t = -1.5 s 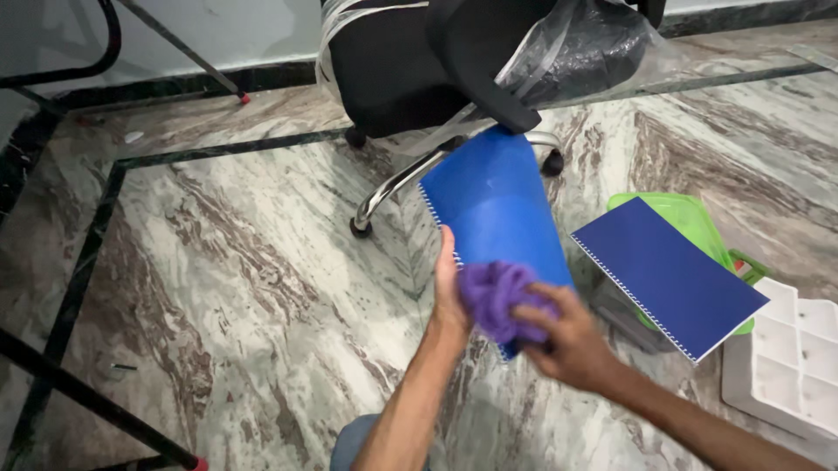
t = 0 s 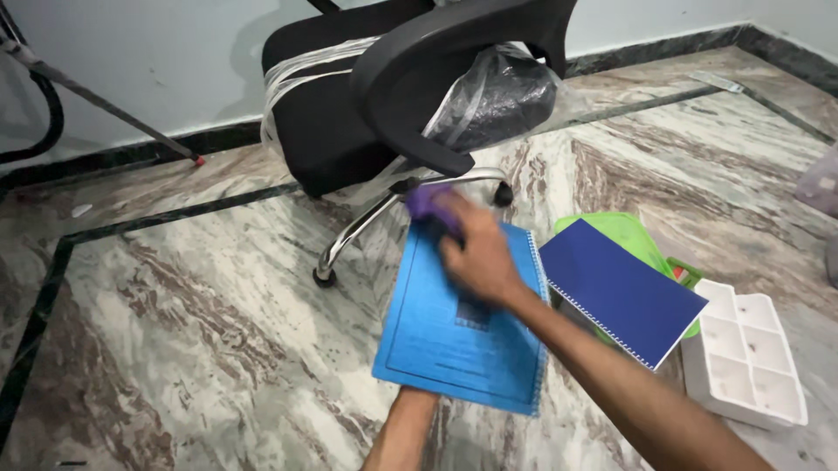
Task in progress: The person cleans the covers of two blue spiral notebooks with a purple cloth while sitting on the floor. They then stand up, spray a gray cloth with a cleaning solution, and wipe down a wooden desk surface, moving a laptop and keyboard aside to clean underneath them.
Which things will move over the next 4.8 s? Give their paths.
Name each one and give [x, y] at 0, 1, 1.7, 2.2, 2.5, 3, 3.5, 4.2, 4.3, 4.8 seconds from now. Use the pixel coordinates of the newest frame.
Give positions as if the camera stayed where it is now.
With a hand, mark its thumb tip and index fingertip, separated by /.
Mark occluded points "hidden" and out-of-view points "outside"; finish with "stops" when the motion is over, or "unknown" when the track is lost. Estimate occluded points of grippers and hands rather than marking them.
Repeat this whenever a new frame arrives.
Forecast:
light blue spiral notebook: [465, 318] [470, 309] [481, 300] [451, 283] [467, 313] [453, 318] [426, 304] [424, 335] [426, 341] [427, 284]
purple and gray cloth: [435, 209] [446, 202] [382, 328] [392, 324] [501, 262] [468, 288] [549, 271] [593, 305] [603, 310] [588, 312]
left hand: [419, 296]/[453, 294] [419, 299]/[452, 290] [424, 298]/[455, 280] [408, 288]/[417, 264] [436, 283]/[468, 268] [424, 285]/[456, 275] [413, 314]/[437, 315] [435, 350]/[387, 363] [428, 352]/[370, 344] [425, 333]/[422, 324]
right hand: [446, 240]/[436, 197] [458, 229]/[446, 195] [419, 367]/[382, 336] [423, 364]/[397, 331] [484, 266]/[508, 235] [468, 319]/[475, 278] [553, 250]/[554, 235] [585, 291]/[596, 265] [598, 297]/[610, 274] [582, 298]/[599, 277]

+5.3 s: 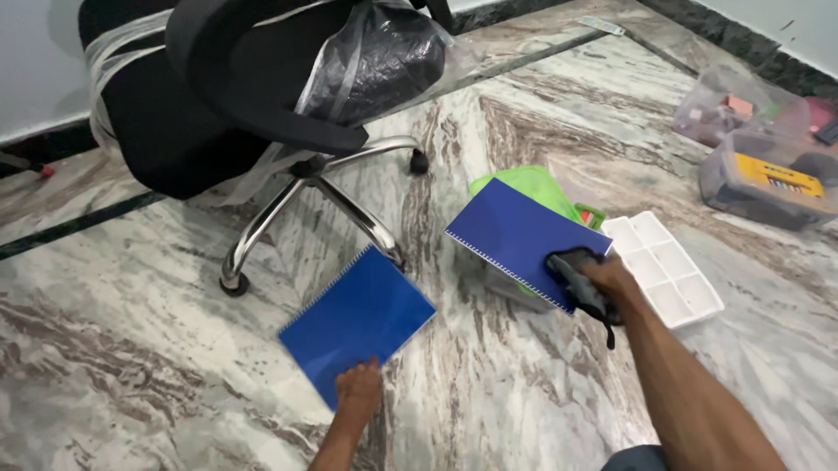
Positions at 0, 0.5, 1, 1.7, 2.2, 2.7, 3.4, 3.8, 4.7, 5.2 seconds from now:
light blue spiral notebook: [356, 324] [329, 365] stops
dark blue spiral notebook: [526, 242] [522, 224] [511, 229] [408, 222] [415, 209] [389, 246] [346, 215] [325, 201] [350, 291] [370, 307]
purple and gray cloth: [580, 281] [571, 274] [568, 280] [490, 293] [481, 308] [488, 341] [370, 131] [346, 180] [371, 120] [350, 127]
white compartment tray: [661, 270] [693, 256] [650, 278] stops
left hand: [374, 379]/[372, 359] [478, 328]/[467, 322] [518, 281]/[500, 266] [430, 292]/[457, 273] [378, 266]/[419, 233] [390, 252]/[401, 246] [360, 167]/[415, 149] [330, 170]/[394, 141] [359, 209]/[394, 175] [386, 174]/[408, 166]
right hand: [578, 266]/[586, 268] [558, 268]/[560, 275] [557, 263]/[559, 268] [507, 296]/[472, 270] [454, 246]/[445, 247] [435, 322]/[407, 262] [386, 165]/[403, 113] [352, 219]/[348, 162] [369, 140]/[362, 89] [322, 152]/[319, 100]

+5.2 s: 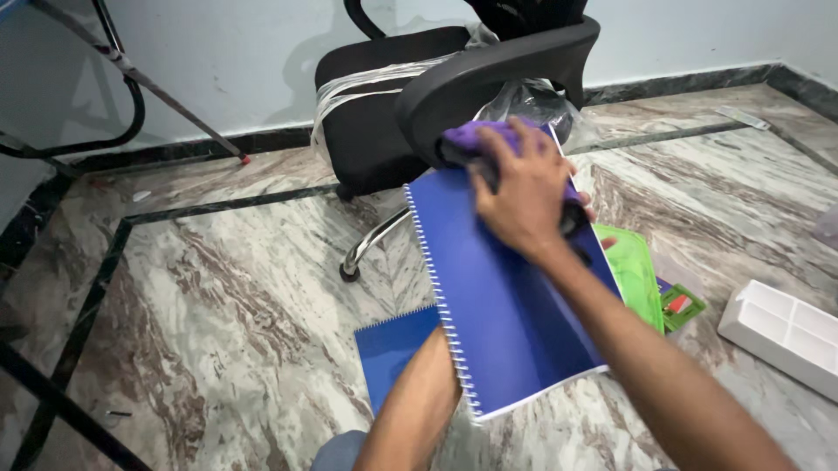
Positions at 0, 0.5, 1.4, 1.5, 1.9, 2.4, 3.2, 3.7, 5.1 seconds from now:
light blue spiral notebook: [397, 353] [397, 353] [397, 353] [397, 353] [397, 353] [397, 353] [397, 353] [397, 353] [428, 305]
dark blue spiral notebook: [511, 281] [468, 269] [555, 212] [553, 207] [538, 183] [530, 192] [529, 114] [507, 295] [424, 374]
purple and gray cloth: [498, 154] [495, 193] [626, 157] [639, 156] [500, 169] [588, 99] [561, 231] [565, 338] [521, 390]
left hand: [509, 198]/[530, 195] [491, 185]/[493, 192] [483, 181]/[499, 184] [493, 175]/[511, 177] [496, 168]/[525, 164] [497, 174]/[534, 177] [523, 177]/[525, 148] [506, 366]/[499, 311] [408, 345]/[407, 341]
right hand: [471, 169]/[480, 130] [493, 215]/[498, 181] [628, 189]/[630, 168] [642, 184]/[665, 151] [494, 204]/[502, 156] [577, 124]/[582, 95] [559, 173]/[532, 190] [521, 297]/[514, 298] [488, 367]/[488, 338]

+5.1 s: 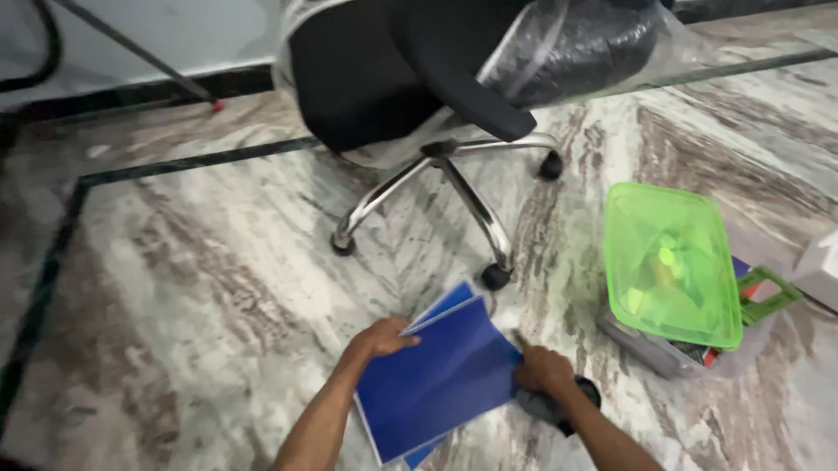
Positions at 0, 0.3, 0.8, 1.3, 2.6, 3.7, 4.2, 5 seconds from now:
light blue spiral notebook: [443, 309] [482, 268] hidden hidden hidden outside hidden hidden
dark blue spiral notebook: [436, 377] [466, 361] hidden outside outside outside outside outside
purple and gray cloth: [557, 403] [572, 439] hidden outside outside outside outside outside
left hand: [416, 342]/[415, 334] [449, 325]/[443, 319] unknown
right hand: [515, 373]/[515, 334] [523, 403]/[518, 388] unknown

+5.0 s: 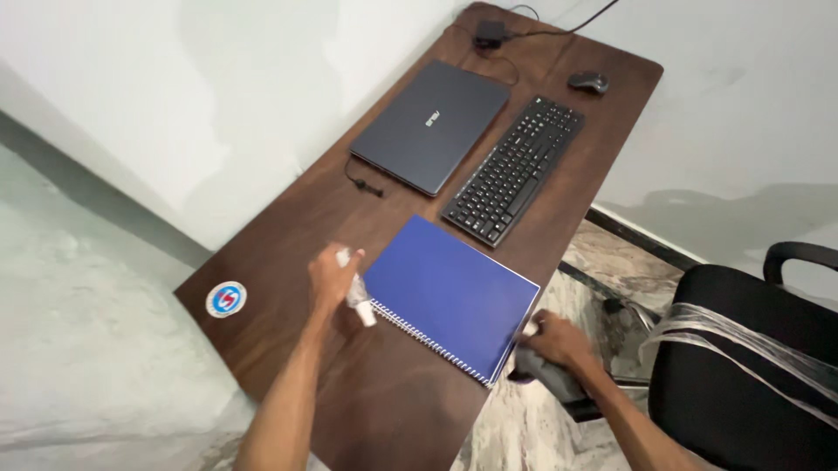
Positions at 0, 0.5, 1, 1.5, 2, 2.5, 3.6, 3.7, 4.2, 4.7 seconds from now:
purple and gray cloth: [550, 373] [533, 375] [546, 372] outside outside outside outside outside outside hidden
small clear spray bottle: [355, 290] [369, 332] [399, 373] outside hidden [460, 269] outside outside outside outside
left hand: [360, 255]/[346, 255] [339, 336]/[380, 333] [394, 414]/[436, 405] outside unknown
right hand: [515, 337]/[535, 321] [542, 325]/[506, 321] [601, 327]/[530, 310] outside outside outside unknown

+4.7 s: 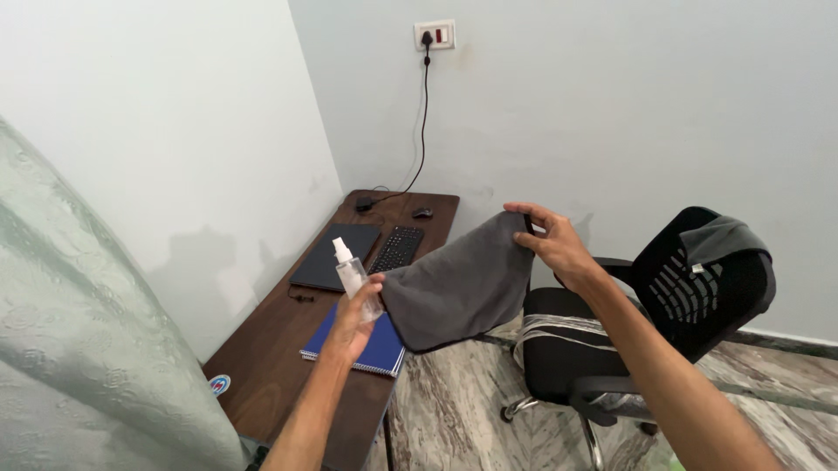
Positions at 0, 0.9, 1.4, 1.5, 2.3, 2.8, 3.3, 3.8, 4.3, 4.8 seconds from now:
purple and gray cloth: [461, 285] [440, 258] [440, 277] [439, 283] [442, 275] [429, 278] [431, 277] [395, 311] [341, 402] [322, 395]
small clear spray bottle: [355, 280] [337, 235] [319, 238] [319, 239] [332, 275] [333, 241] [374, 219] [335, 281] [263, 378] [336, 385]
left hand: [380, 290]/[381, 276] [355, 252]/[340, 241] [359, 257]/[349, 244] [357, 257]/[347, 249] [359, 270]/[360, 270] [369, 249]/[365, 252] [409, 233]/[406, 225] [363, 290]/[357, 294] [268, 380]/[274, 378] [318, 396]/[312, 373]
right hand: [516, 236]/[506, 211] [509, 212]/[512, 208] [505, 218]/[514, 216] [493, 231]/[499, 228] [489, 215]/[485, 215] [446, 240]/[447, 220] [435, 259]/[434, 234] [418, 288]/[421, 268] [358, 384]/[377, 363] [327, 373]/[346, 368]

